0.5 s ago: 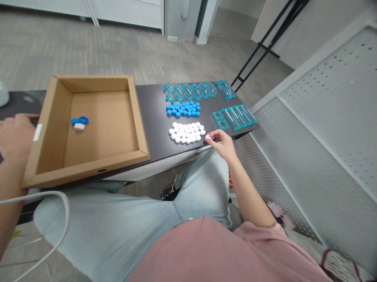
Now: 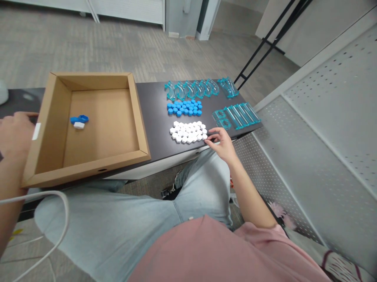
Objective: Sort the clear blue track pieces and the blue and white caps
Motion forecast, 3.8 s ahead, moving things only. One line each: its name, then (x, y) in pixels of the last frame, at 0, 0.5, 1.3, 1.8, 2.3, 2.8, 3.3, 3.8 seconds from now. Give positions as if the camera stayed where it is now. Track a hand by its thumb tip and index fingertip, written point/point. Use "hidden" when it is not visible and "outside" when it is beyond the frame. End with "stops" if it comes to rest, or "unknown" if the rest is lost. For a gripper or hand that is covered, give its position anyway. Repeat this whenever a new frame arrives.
blue cap: (84, 118) (84, 118) (84, 118) (81, 119) (144, 99) (180, 106) (204, 110) (199, 107)
right hand: (204, 140)/(209, 132) (203, 139)/(205, 129) (143, 127)/(139, 121) (87, 119)/(75, 119) (142, 102)/(138, 101) (207, 108)/(211, 107) (202, 115)/(205, 109) (199, 111)/(200, 104)

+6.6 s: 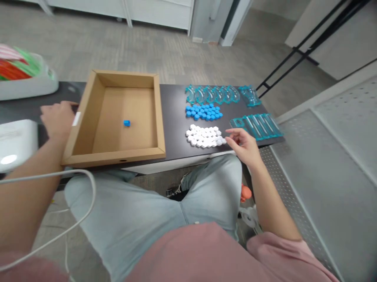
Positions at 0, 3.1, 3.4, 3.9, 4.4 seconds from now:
left hand: (70, 108)/(69, 109) (4, 94)/(10, 79) (44, 120)/(45, 109) (203, 193)/(199, 184) (199, 189)/(197, 184)
right hand: (223, 138)/(224, 133) (200, 203)/(201, 198) (202, 202)/(200, 194) (203, 200)/(199, 188) (201, 201)/(199, 188)

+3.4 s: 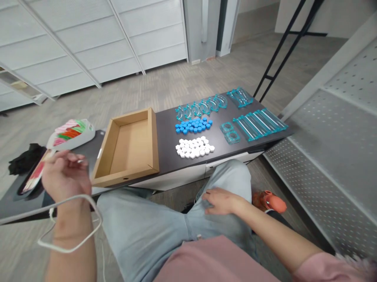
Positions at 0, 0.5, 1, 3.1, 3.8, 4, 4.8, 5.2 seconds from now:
left hand: (71, 160)/(74, 153) (204, 204)/(202, 195) (203, 201)/(202, 196) (194, 163)/(187, 150) (200, 157)/(192, 139) (199, 155)/(191, 141) (195, 153)/(187, 144) (189, 151)/(182, 143)

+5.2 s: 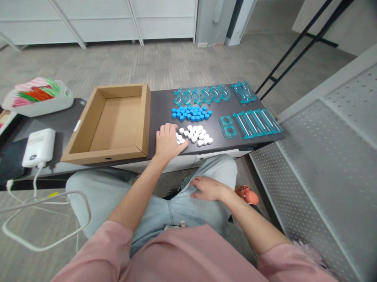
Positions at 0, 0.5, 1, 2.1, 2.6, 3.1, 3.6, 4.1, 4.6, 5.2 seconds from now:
handful of white caps: (180, 138) (179, 138) (180, 135) (182, 125) (104, 120) (101, 138) stops
pair of white caps: hidden hidden hidden hidden (167, 133) (167, 133) (172, 136) (121, 119) hidden hidden
left hand: (184, 139)/(177, 130) (184, 137)/(179, 137) (185, 135)/(179, 134) (187, 123)/(179, 121) (111, 115)/(105, 119) (130, 118)/(128, 114) (170, 137)/(171, 134) (125, 121)/(126, 115) (160, 133)/(159, 124) (209, 145)/(207, 130)

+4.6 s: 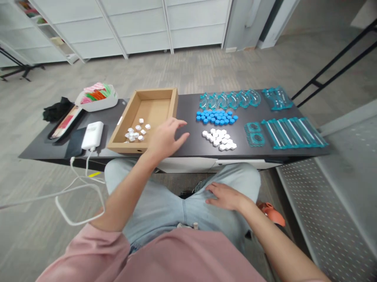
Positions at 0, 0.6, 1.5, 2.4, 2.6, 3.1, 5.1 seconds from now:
handful of white caps: (219, 139) (225, 141) (217, 139) (217, 139) (217, 139) (216, 139) (147, 127)
left hand: (186, 133)/(186, 125) (232, 152)/(231, 136) (222, 144)/(220, 134) (221, 143)/(218, 137) (220, 142)/(217, 137) (217, 141)/(217, 137) (151, 115)/(151, 110)

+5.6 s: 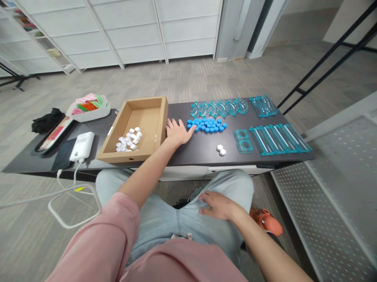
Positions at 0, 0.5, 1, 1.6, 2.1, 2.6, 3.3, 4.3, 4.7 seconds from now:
few white caps: (184, 136) (186, 137) (181, 135) (155, 122) hidden hidden hidden hidden hidden
handful of blue caps: (196, 125) (196, 125) (196, 125) (196, 125) (203, 125) (200, 129) (197, 135) (133, 140) (133, 140)
left hand: (195, 126)/(182, 121) (190, 134)/(186, 133) (189, 130)/(184, 135) (162, 117)/(159, 119) (207, 131)/(200, 118) (205, 132)/(201, 125) (201, 135)/(199, 134) (135, 118)/(134, 125) (150, 117)/(150, 113)

